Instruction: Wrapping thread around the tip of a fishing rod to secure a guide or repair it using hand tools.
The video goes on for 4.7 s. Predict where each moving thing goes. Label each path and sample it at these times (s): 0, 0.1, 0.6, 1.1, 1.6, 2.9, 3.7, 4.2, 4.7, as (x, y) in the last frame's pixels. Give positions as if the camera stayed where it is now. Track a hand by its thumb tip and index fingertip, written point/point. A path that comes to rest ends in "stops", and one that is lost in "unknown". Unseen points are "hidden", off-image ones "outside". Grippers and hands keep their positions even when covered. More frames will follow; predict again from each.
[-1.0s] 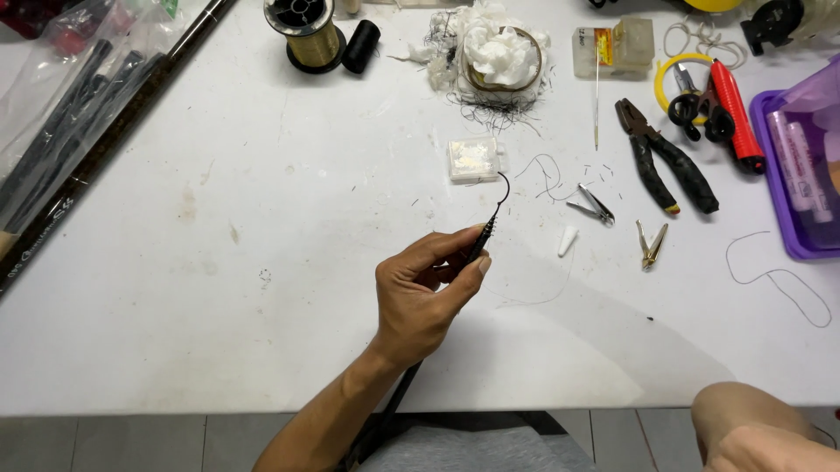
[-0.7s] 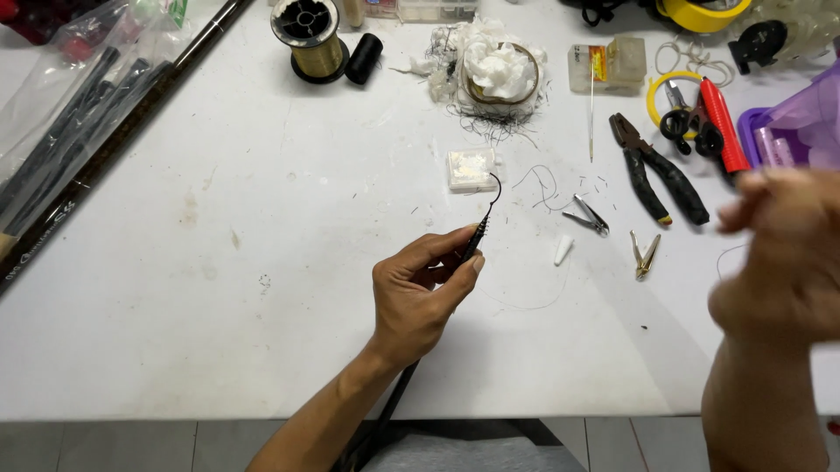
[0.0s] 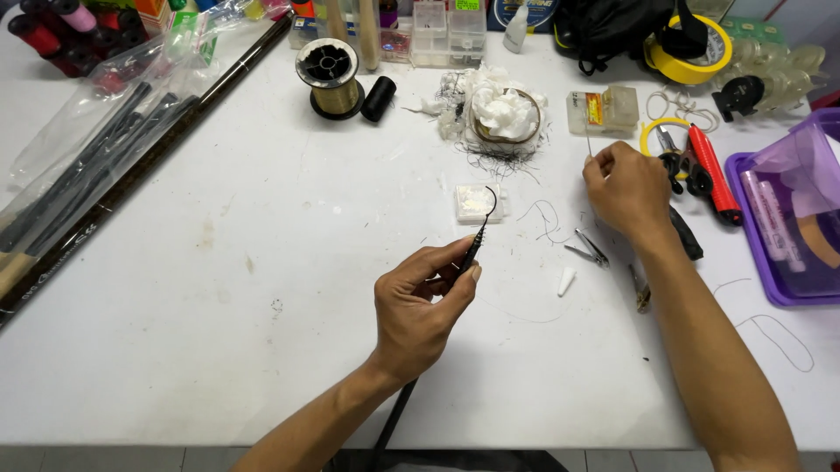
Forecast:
black fishing rod tip section with curled cord: (466, 262) (461, 264) (454, 270) (454, 269) (454, 272) (455, 285) stops
long thin metal needle: (588, 142) (573, 155) (496, 216) (493, 219) (504, 221) (515, 290) (605, 164) (582, 133) (581, 158)
left hand: (473, 272)/(470, 240) (467, 274)/(463, 242) (463, 280)/(457, 248) (463, 278)/(457, 247) (463, 282)/(459, 253) (463, 294)/(459, 265) stops
right hand: (594, 165)/(599, 170) (581, 181)/(586, 183) (523, 229)/(526, 235) (518, 229)/(521, 235) (528, 234)/(534, 240) (563, 304)/(572, 306) (619, 196)/(622, 207) (582, 153)/(591, 164) (627, 230)/(647, 239)

